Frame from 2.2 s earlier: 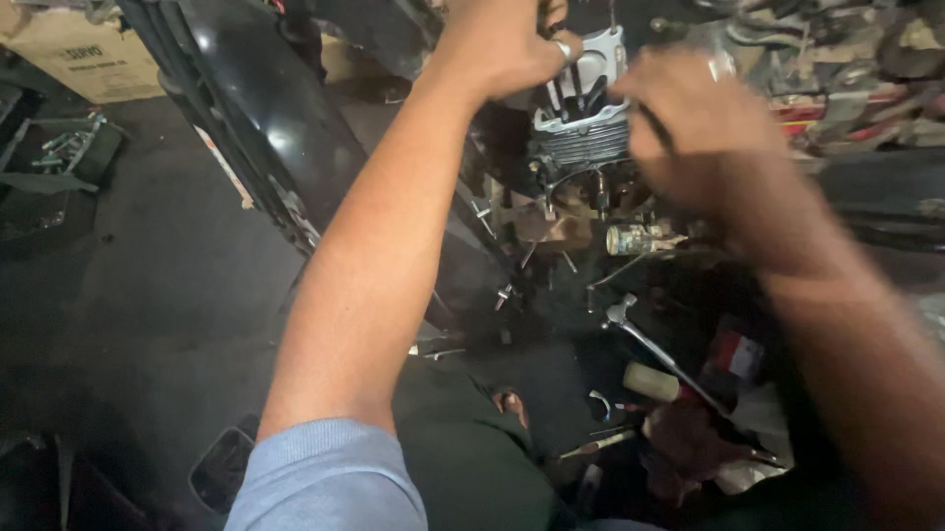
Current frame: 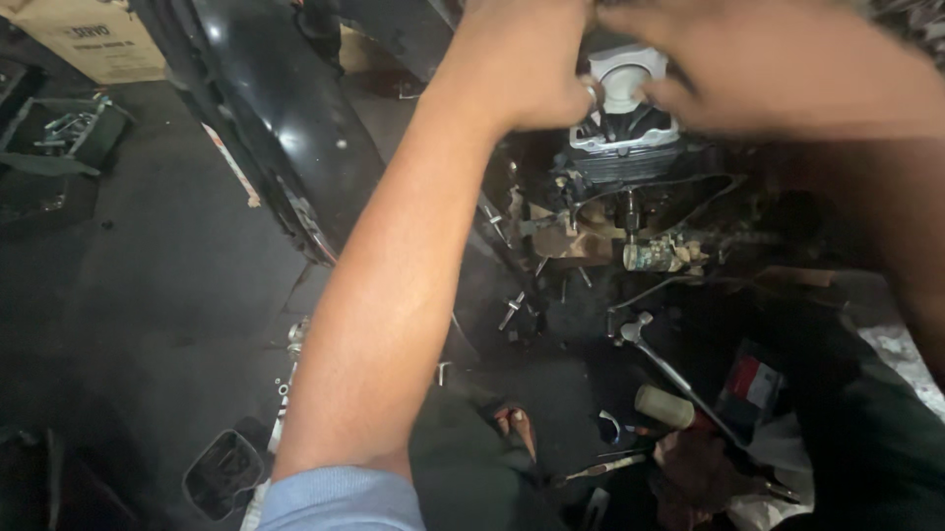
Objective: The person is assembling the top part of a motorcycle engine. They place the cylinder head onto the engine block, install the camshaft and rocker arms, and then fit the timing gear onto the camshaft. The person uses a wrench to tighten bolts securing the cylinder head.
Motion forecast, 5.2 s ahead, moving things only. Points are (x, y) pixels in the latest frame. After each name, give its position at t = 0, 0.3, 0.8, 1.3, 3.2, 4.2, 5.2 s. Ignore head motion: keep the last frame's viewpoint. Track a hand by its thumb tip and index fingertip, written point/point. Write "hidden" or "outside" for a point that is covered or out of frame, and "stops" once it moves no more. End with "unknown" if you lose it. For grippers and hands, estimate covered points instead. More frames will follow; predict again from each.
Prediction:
left hand: (578, 88)/(571, 48) (525, 137)/(528, 82) (559, 148)/(540, 119) (582, 173)/(560, 159) outside outside/(712, 312) (724, 303)/(813, 314)
right hand: (659, 107)/(632, 34) (675, 420)/(654, 375) (645, 445)/(640, 451) (661, 480)/(631, 441) unknown

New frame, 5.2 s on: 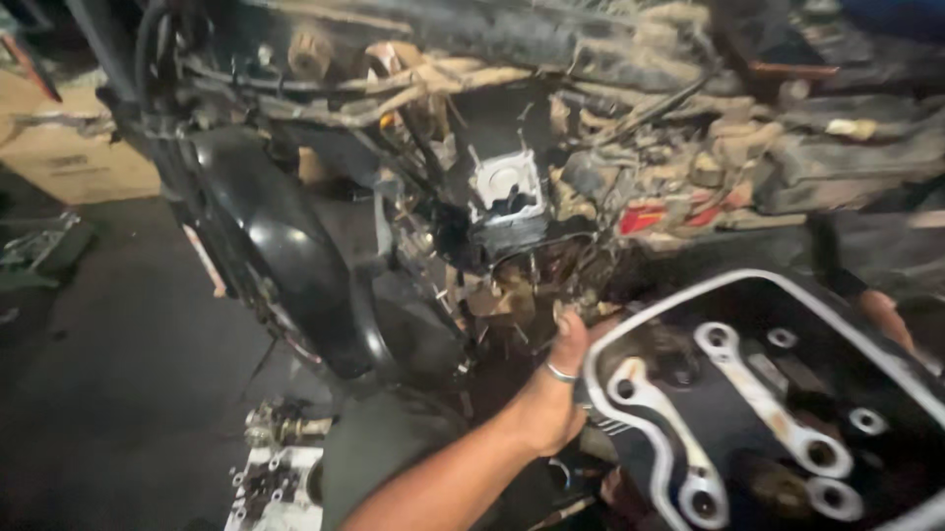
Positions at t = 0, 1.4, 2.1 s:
black finned cylinder head: (768, 420) (661, 365) (763, 366)
left hand: (566, 311)/(639, 318) (577, 330)/(649, 315) (686, 398)/(761, 367)
right hand: (859, 345)/(846, 247) (827, 429)/(882, 350) (789, 356)/(701, 288)

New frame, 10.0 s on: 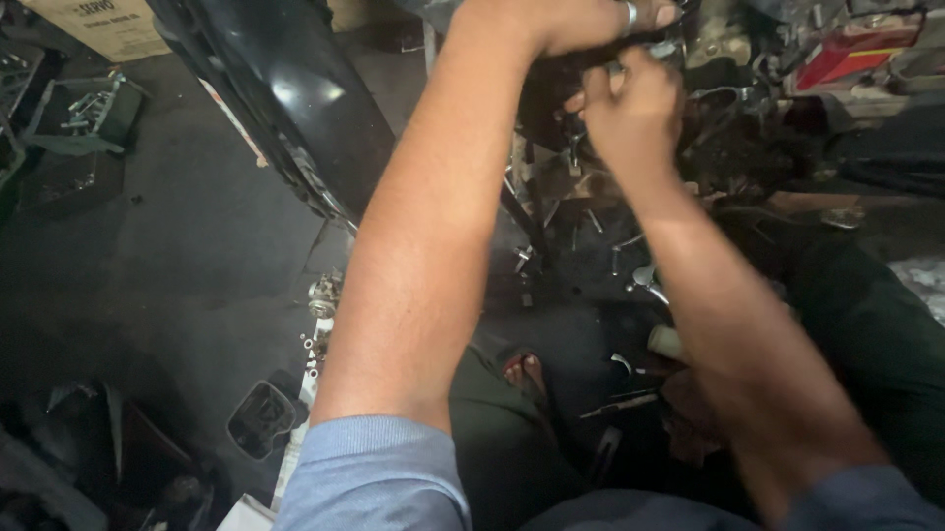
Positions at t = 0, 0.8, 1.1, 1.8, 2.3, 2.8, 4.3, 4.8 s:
black finned cylinder head: (628, 18) (653, 6) outside outside outside outside outside outside
left hand: (710, 4)/(678, 5) (673, 26)/(633, 5) (661, 33)/outside outside outside outside outside outside
right hand: (583, 39)/(590, 65) (585, 41)/(577, 62) (592, 62)/(568, 78) (610, 45)/(597, 56) (611, 81)/(593, 94) (679, 102)/(670, 90) (664, 24)/outside (617, 54)/(632, 28)

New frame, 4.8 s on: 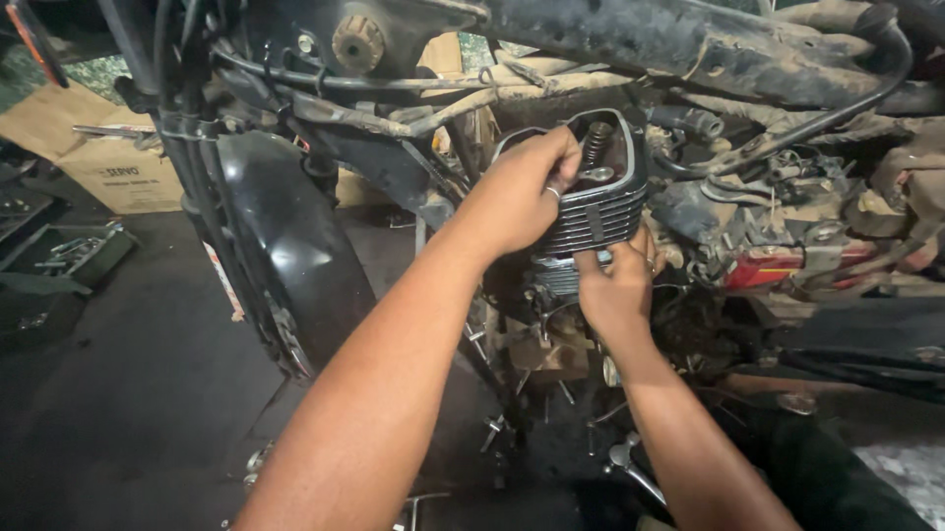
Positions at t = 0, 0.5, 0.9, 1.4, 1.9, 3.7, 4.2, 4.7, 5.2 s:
black finned cylinder head: (586, 184) (585, 183) (583, 184) (579, 186) (593, 182) (569, 216) stops
steel ball-peen hammer: (644, 479) (644, 479) (644, 479) (644, 479) (644, 479) (644, 479) (660, 490) (692, 428) (752, 310)
left hand: (560, 182)/(564, 166) (605, 227)/(585, 192) (601, 227)/(582, 193) (600, 236)/(586, 198) (595, 237)/(582, 199) (525, 179)/(528, 170) (522, 179)/(534, 151) (533, 180)/(544, 151) (523, 179)/(529, 137)
right hand: (577, 250)/(587, 232) (583, 248)/(596, 221) (586, 250)/(598, 231) (587, 246)/(594, 239) (636, 281)/(635, 264) (588, 261)/(581, 179) (667, 523)/(645, 495) (663, 510)/(643, 479) (790, 380)/(765, 316)

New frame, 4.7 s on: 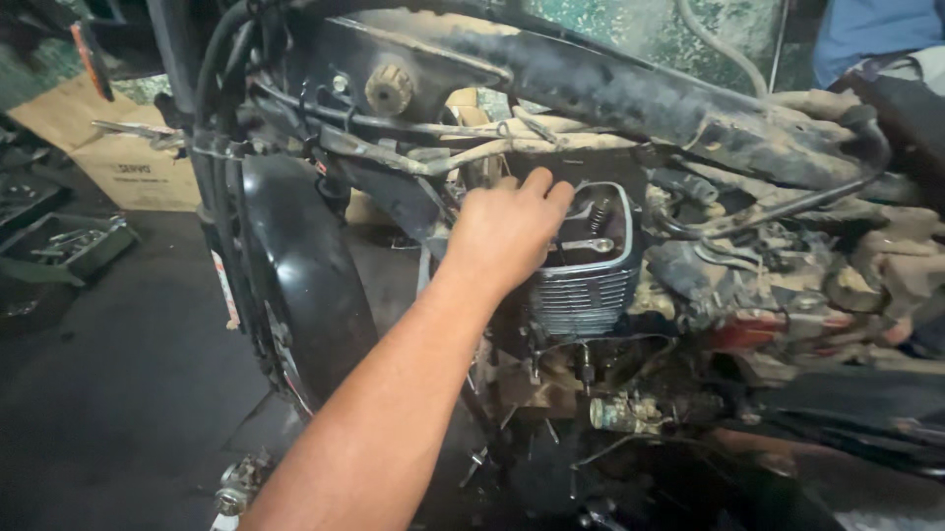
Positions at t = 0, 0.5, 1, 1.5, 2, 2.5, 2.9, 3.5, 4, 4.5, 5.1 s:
steel ball-peen hammer: (675, 477) (736, 367) (743, 182) (698, 243) (668, 241) (563, 186) (553, 182) (582, 195) (658, 252) outside outside
left hand: (537, 222)/(550, 197) (527, 220)/(537, 181) (530, 225)/(545, 168) (527, 215)/(541, 171) (526, 227)/(525, 193) (514, 250)/(511, 226) (515, 250)/(513, 228) (518, 250)/(514, 228) (511, 243)/(514, 223) (450, 226)/(433, 206) (421, 174)/(414, 159)
right hand: outside/(622, 527) (771, 440)/(749, 374) (780, 243)/(759, 162) (744, 283)/(720, 212) (707, 275)/(690, 216) (575, 218)/(565, 175) (561, 205)/(552, 169) (612, 221)/(598, 177) (697, 280)/(666, 214) outside outside

